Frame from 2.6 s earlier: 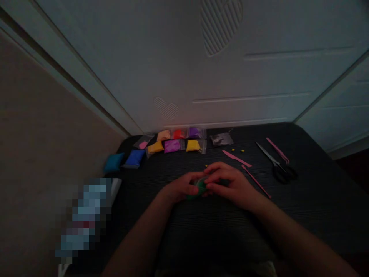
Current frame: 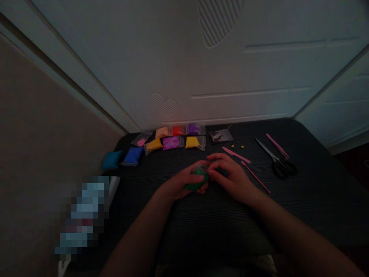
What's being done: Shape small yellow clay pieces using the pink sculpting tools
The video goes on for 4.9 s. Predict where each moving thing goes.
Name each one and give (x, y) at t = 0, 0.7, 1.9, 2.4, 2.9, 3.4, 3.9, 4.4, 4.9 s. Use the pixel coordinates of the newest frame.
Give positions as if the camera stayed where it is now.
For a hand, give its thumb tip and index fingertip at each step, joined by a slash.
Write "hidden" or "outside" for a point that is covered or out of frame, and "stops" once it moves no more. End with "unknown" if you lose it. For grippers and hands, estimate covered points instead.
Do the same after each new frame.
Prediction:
zip bag of green clay: (198, 178) (202, 164) (204, 176) (207, 180) (205, 178) (203, 175) (205, 174) (204, 176) (205, 178)
left hand: (203, 178)/(211, 166) (201, 163)/(205, 159) (200, 165)/(200, 165) (204, 168)/(204, 170) (204, 168)/(205, 168) (202, 165)/(204, 165) (203, 167)/(204, 166) (204, 167)/(205, 168) (206, 169)/(207, 169)
right hand: (212, 172)/(209, 174) (215, 165)/(213, 164) (213, 169)/(213, 171) (212, 171)/(212, 172) (212, 171)/(212, 172) (210, 170)/(212, 171) (213, 169)/(214, 173) (211, 170)/(210, 172) (211, 171)/(210, 173)

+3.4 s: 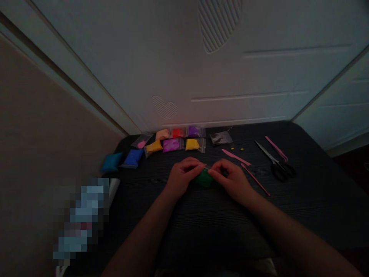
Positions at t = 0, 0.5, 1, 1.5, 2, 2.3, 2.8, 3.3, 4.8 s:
zip bag of green clay: (204, 177) (205, 176) (204, 179) (205, 180) (203, 177) (207, 173) (206, 172) (207, 167) (205, 163)
left hand: (202, 167)/(205, 167) (203, 169)/(204, 168) (204, 170)/(205, 171) (206, 172)/(207, 171) (203, 169)/(203, 170) (200, 166)/(201, 165) (197, 164)/(196, 164) (207, 172)/(209, 168) (205, 169)/(201, 181)
right hand: (211, 172)/(212, 173) (213, 172)/(214, 175) (211, 173)/(210, 174) (211, 174)/(210, 175) (213, 171)/(213, 173) (217, 167)/(217, 170) (215, 166)/(215, 170) (219, 163)/(218, 165) (209, 174)/(209, 181)

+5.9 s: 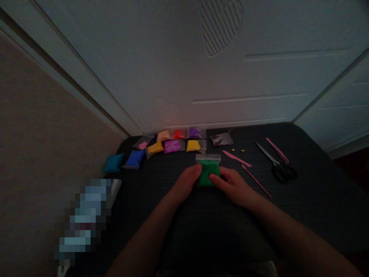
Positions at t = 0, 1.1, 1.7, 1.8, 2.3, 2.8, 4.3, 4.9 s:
zip bag of green clay: (208, 170) (212, 162) (207, 170) (205, 172) (207, 177) (207, 173) (212, 173) (179, 151)
left hand: (202, 166)/(206, 177) (205, 172)/(200, 185) (204, 170)/(207, 168) (206, 172)/(207, 168) (209, 177)/(210, 174) (206, 171)/(206, 172) (212, 178)/(213, 174) (178, 152)/(179, 149)
right hand: (211, 177)/(210, 183) (215, 170)/(215, 180) (210, 183)/(210, 188) (208, 186)/(209, 191) (214, 175)/(215, 178) (213, 173)/(217, 177) (216, 171)/(217, 174) (221, 161)/(218, 161)

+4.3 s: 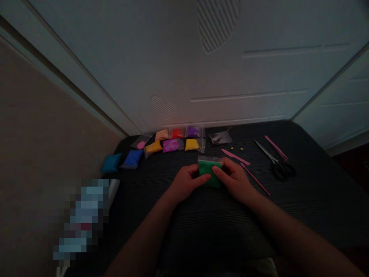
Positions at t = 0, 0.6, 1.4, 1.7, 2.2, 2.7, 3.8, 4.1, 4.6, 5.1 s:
zip bag of green clay: (210, 172) (177, 150) (167, 143) (167, 143) (167, 143) (177, 145) (169, 152) (171, 155) stops
left hand: (211, 177)/(212, 173) (176, 151)/(178, 148) (169, 149)/(170, 147) (168, 150)/(169, 146) (168, 150)/(169, 147) (177, 153)/(176, 154) (186, 160)/(189, 154) (205, 171)/(206, 161) (203, 168)/(204, 161) (202, 168)/(203, 161)
right hand: (214, 169)/(216, 173) (220, 160)/(217, 160) (212, 169)/(209, 169) (215, 164)/(210, 160) (219, 163)/(215, 159) (224, 155)/(221, 156) (220, 160)/(216, 157) (221, 157)/(221, 162) (219, 159)/(218, 164) (219, 161)/(218, 165)

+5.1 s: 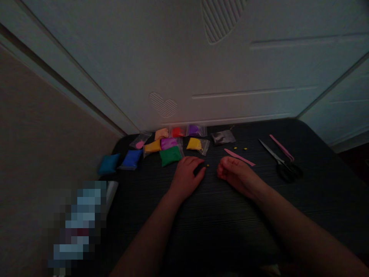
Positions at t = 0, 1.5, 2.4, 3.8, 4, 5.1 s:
left hand: (205, 169)/(206, 162) (200, 164)/(202, 162) stops
right hand: (223, 163)/(222, 167) (213, 183)/(213, 175) (221, 181)/(212, 174) (221, 191)/(212, 182) (220, 190)/(212, 180) (221, 196)/(211, 182)

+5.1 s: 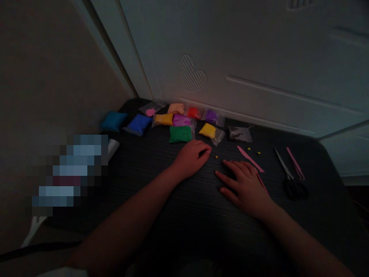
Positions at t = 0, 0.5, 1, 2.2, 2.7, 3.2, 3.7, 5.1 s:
right hand: (223, 190)/(217, 174) (222, 195)/(216, 173) (221, 196)/(216, 172) (221, 198)/(214, 177) (221, 196)/(215, 174) stops

